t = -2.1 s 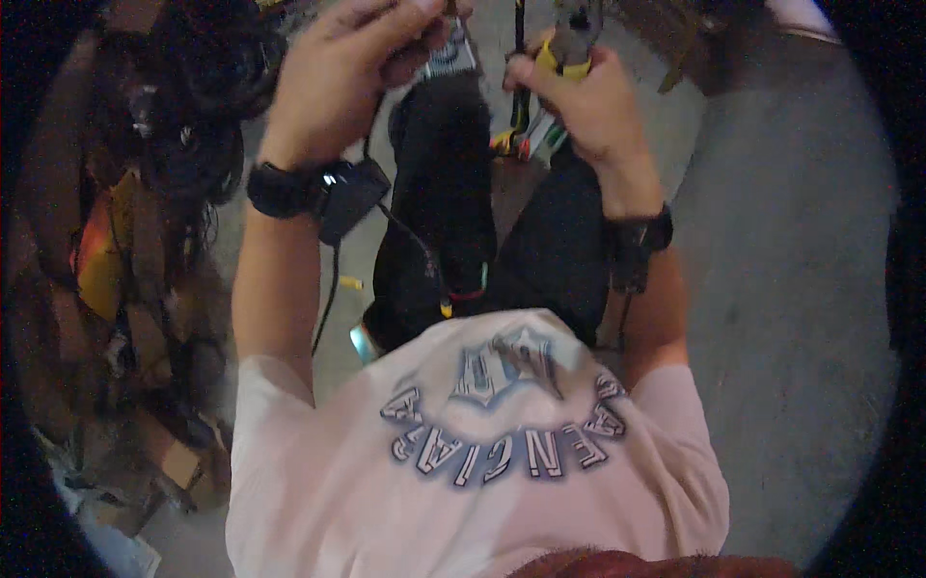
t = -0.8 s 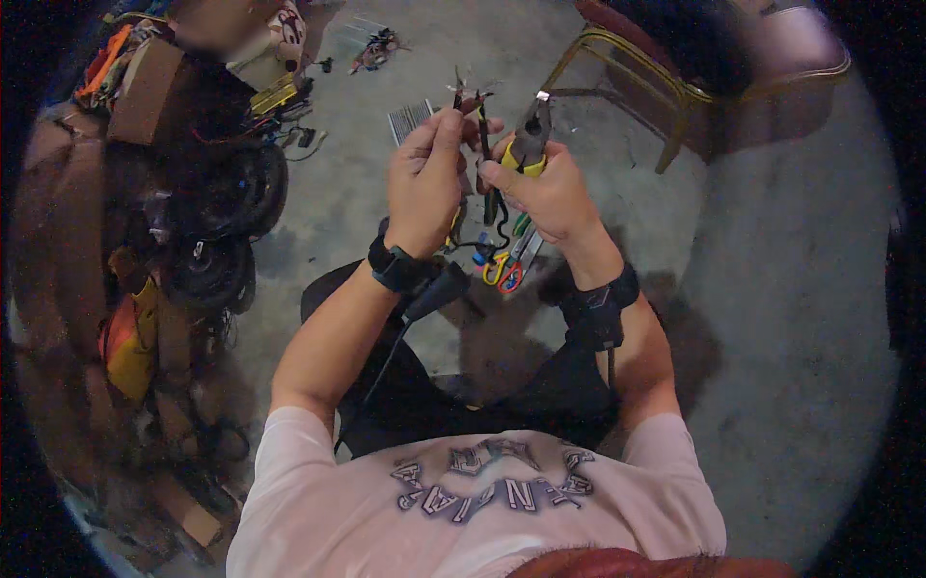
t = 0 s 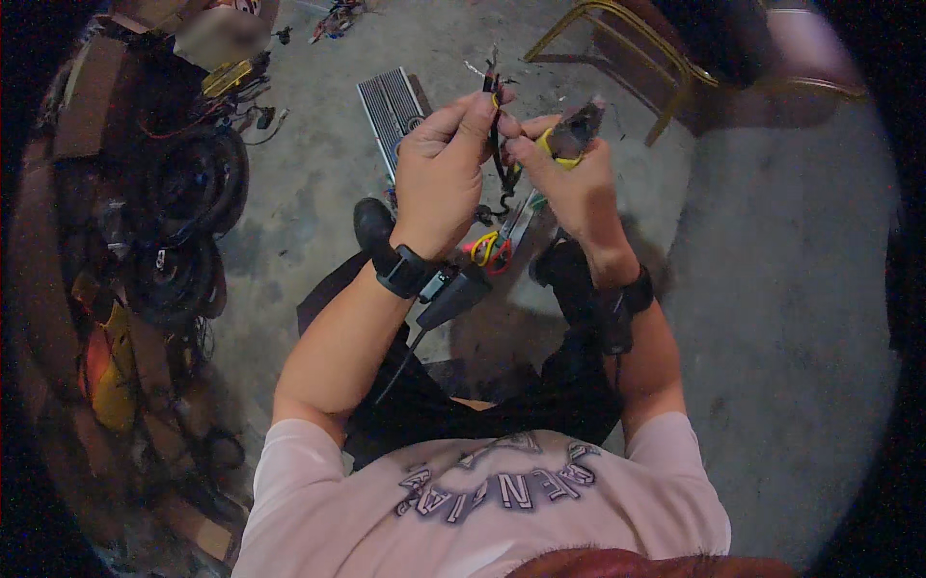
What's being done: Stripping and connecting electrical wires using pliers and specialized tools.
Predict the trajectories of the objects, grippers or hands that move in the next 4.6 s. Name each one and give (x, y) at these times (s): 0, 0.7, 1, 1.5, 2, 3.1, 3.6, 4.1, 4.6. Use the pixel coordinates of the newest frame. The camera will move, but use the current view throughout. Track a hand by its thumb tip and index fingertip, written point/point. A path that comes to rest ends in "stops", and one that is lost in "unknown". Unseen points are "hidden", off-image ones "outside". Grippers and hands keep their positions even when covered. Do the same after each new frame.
green and yellow pliers: (569, 140) (564, 124) (558, 116) (551, 100) (529, 84) (530, 107) (532, 140) (530, 88) (488, 143)
black cable with stripped wires: (488, 87) (488, 95) (494, 96) (494, 101) (484, 91) (476, 73) (435, 66) (373, 68) (392, 80)
black cable with yellow wire: (496, 133) (495, 134) (502, 134) (503, 136) (490, 127) (489, 103) (451, 89) (397, 87) (408, 97)
left hand: (487, 101)/(508, 97) (485, 111)/(494, 107) (492, 113)/(503, 110) (495, 116)/(506, 118) (483, 106)/(483, 108) (474, 86)/(477, 101) (435, 77)/(446, 87) (373, 79)/(390, 87) (393, 91)/(402, 99)
right hand: (510, 150)/(511, 141) (512, 113)/(514, 98) (509, 108)/(524, 107) (507, 101)/(517, 101) (492, 93)/(503, 88) (544, 128)/(535, 81) (520, 143)/(498, 147) (505, 130)/(485, 114) (485, 212)/(480, 152)

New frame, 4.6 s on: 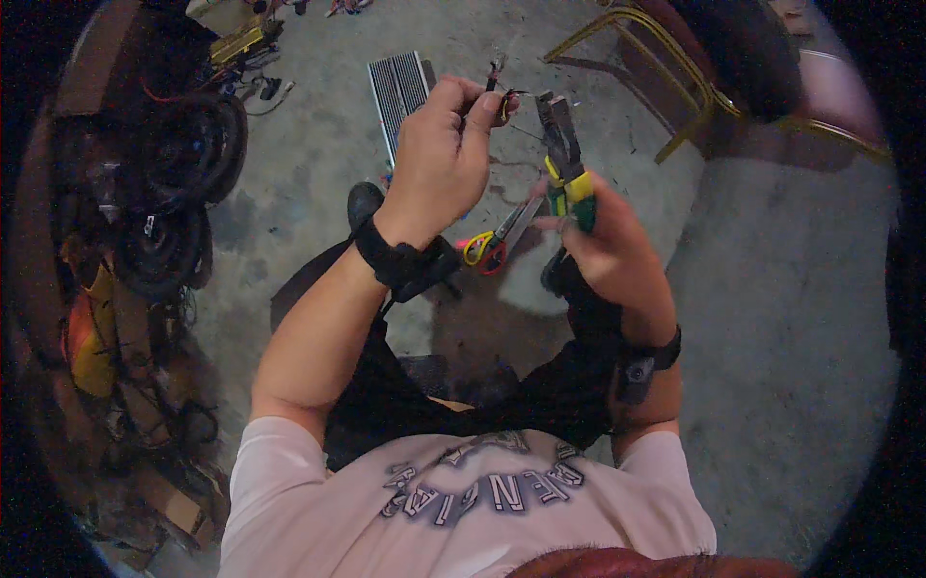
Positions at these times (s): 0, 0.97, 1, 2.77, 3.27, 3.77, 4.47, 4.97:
green and yellow pliers: (566, 165) (591, 147) (592, 147) (595, 152) (587, 158) (574, 140) (573, 129) (577, 139)
black cable with stripped wires: (491, 84) (536, 88) (537, 89) (535, 109) (533, 111) (526, 98) stops
black cable with yellow wire: (505, 107) (543, 91) (544, 92) hidden hidden hidden hidden hidden
left hand: (494, 98)/(493, 105) (541, 106)/(532, 107) (542, 106)/(532, 107) (537, 128)/(529, 121) (534, 127)/(527, 126) (524, 107)/(534, 122) (528, 99)/(537, 116) (531, 104)/(531, 112)
right hand: (554, 230)/(555, 171) (598, 198)/(615, 139) (598, 197)/(616, 139) (626, 166)/(624, 154) (611, 180)/(611, 152) (584, 168)/(594, 136) (590, 143)/(597, 117) (598, 160)/(595, 124)

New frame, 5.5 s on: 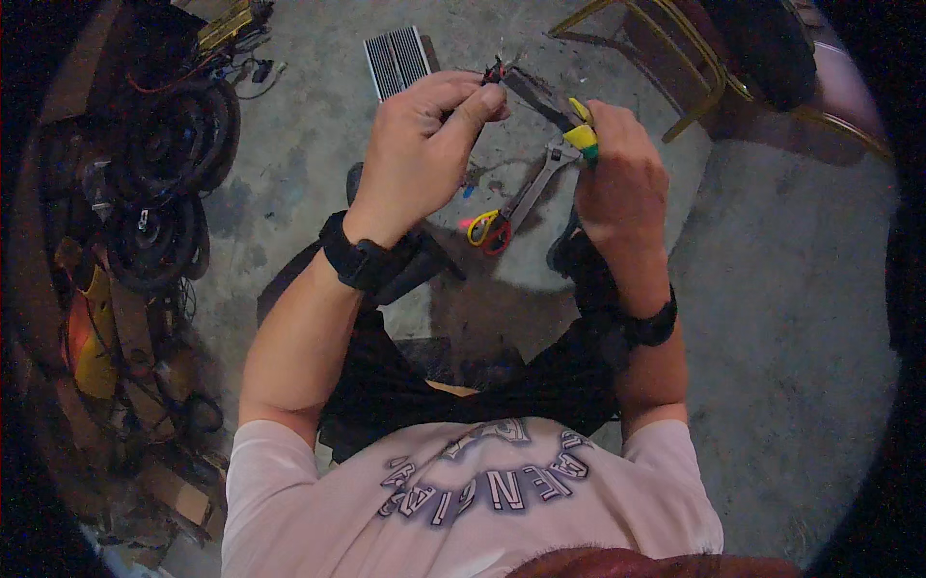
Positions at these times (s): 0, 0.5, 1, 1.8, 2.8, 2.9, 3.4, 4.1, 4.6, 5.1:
green and yellow pliers: (572, 124) (570, 127) (567, 135) (563, 116) (560, 129) (559, 130) (662, 105) (633, 105) stops
black cable with stripped wires: (491, 78) (491, 82) (492, 93) (469, 70) (467, 61) (473, 61) (554, 84) (544, 96) (537, 93) (546, 102)
black cable with yellow wire: hidden hidden hidden (454, 72) (452, 62) (457, 63) (539, 85) (526, 94) (520, 93) hidden
left hand: (494, 97)/(494, 105) (497, 101)/(496, 113) (492, 108)/(499, 119) (465, 79)/(484, 100) (462, 76)/(477, 88) (466, 74)/(483, 88) (542, 97)/(547, 109) (536, 106)/(543, 117) (528, 107)/(534, 115) (537, 116)/(544, 123)
right hand: (595, 145)/(592, 111) (599, 151)/(590, 111) (588, 162)/(584, 125) (591, 114)/(600, 94) (553, 169)/(549, 143) (552, 168)/(545, 149) (588, 111)/(603, 93) (559, 105)/(584, 89) (565, 107)/(595, 90) (560, 107)/(583, 91)

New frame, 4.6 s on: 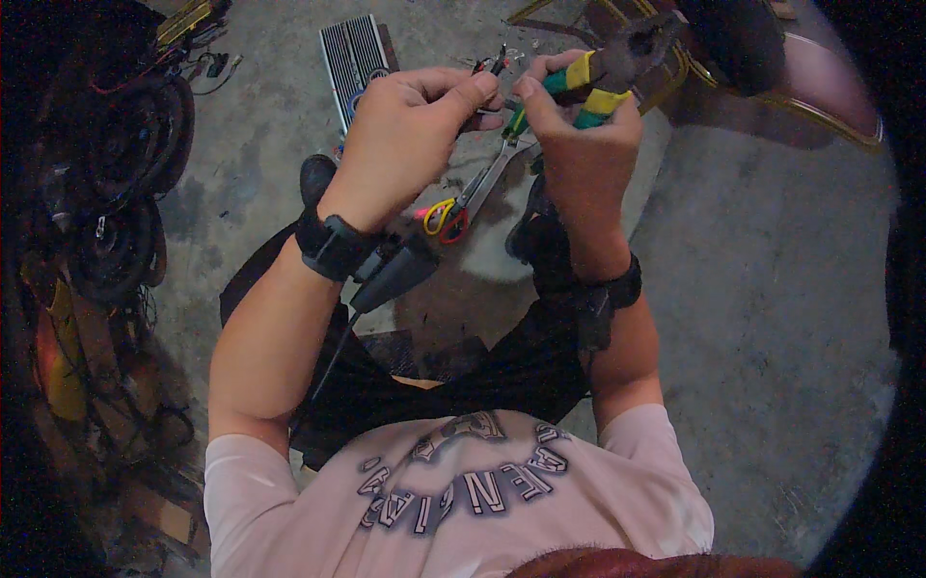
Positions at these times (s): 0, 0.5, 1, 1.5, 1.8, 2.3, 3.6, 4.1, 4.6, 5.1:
green and yellow pliers: (602, 81) (597, 85) (597, 90) (587, 106) (596, 94) (577, 102) (551, 132) (553, 121) (570, 129) (568, 131)
black cable with stripped wires: (496, 69) (506, 78) (511, 92) (512, 109) (517, 101) (508, 109) (525, 96) (525, 95) (537, 107) (535, 112)
black cable with yellow wire: (479, 69) hidden hidden hidden hidden hidden (522, 127) (520, 121) (537, 123) (539, 125)
left hand: (487, 83)/(493, 93) (497, 91)/(503, 101) (503, 101)/(506, 119) (505, 121)/(506, 144) (508, 108)/(510, 131) (501, 118)/(501, 140) (513, 99)/(536, 121) (506, 97)/(537, 121) (511, 103)/(546, 135) (511, 110)/(544, 139)
right hand: (526, 83)/(557, 66) (520, 82)/(545, 67) (532, 92)/(549, 74) (531, 114)/(547, 97) (544, 102)/(549, 86) (534, 110)/(541, 97) (509, 151)/(516, 132) (516, 154)/(516, 119) (522, 163)/(526, 126) (522, 165)/(532, 144)

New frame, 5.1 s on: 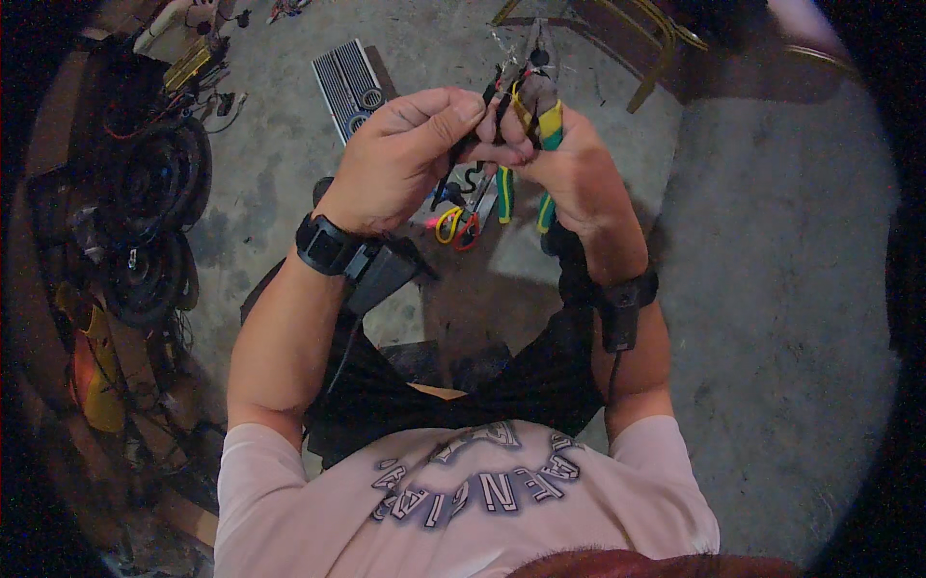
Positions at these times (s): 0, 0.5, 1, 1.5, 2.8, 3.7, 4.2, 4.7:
green and yellow pliers: (541, 113) (631, 97) (609, 88) (604, 87) (515, 148) (567, 72) (558, 68) (517, 131)
black cable with yellow wire: (502, 110) (496, 93) (497, 91) (496, 90) (480, 86) stops
left hand: (459, 98)/(505, 122) (467, 92)/(502, 109) (472, 95)/(496, 118) (470, 97)/(494, 119) (461, 98)/(481, 114) (463, 97)/(478, 113) (462, 95)/(473, 108) (461, 95)/(469, 126)
right hand: (499, 156)/(505, 133) (556, 95)/(564, 82) (530, 92)/(538, 85) (519, 96)/(533, 82) (484, 129)/(498, 98) (514, 88)/(514, 82) (504, 92)/(511, 70) (491, 117)/(511, 84)

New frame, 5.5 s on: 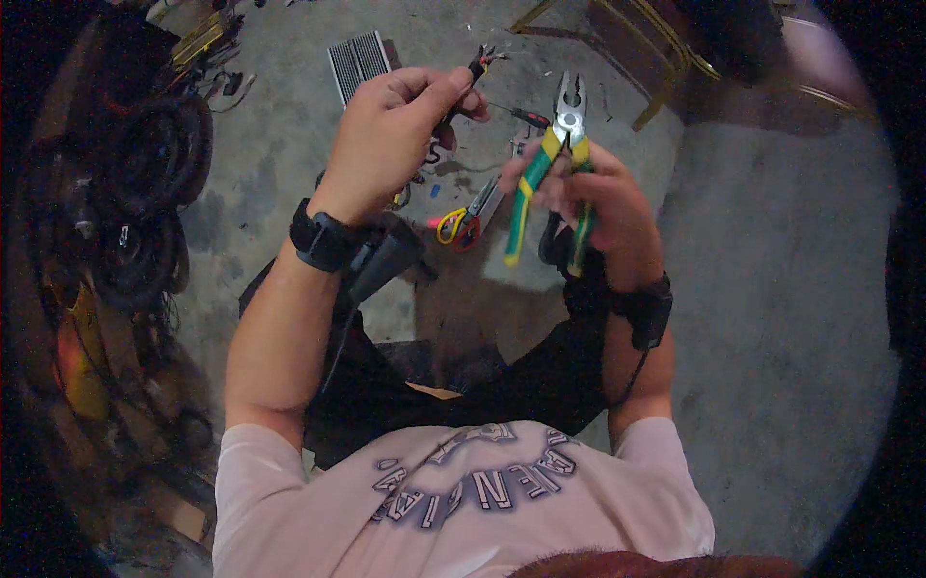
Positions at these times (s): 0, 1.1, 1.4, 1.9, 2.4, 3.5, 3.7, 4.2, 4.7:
green and yellow pliers: (564, 142) (518, 150) (524, 145) (532, 124) (527, 153) (538, 135) (540, 129) (529, 152) (526, 148)
right hand: (562, 176)/(537, 156) (542, 222)/(497, 196) (533, 200)/(509, 174) (558, 152)/(557, 125) (546, 216)/(504, 196) (538, 172)/(540, 136) (559, 156)/(564, 136) (545, 204)/(509, 174) (547, 204)/(506, 185)

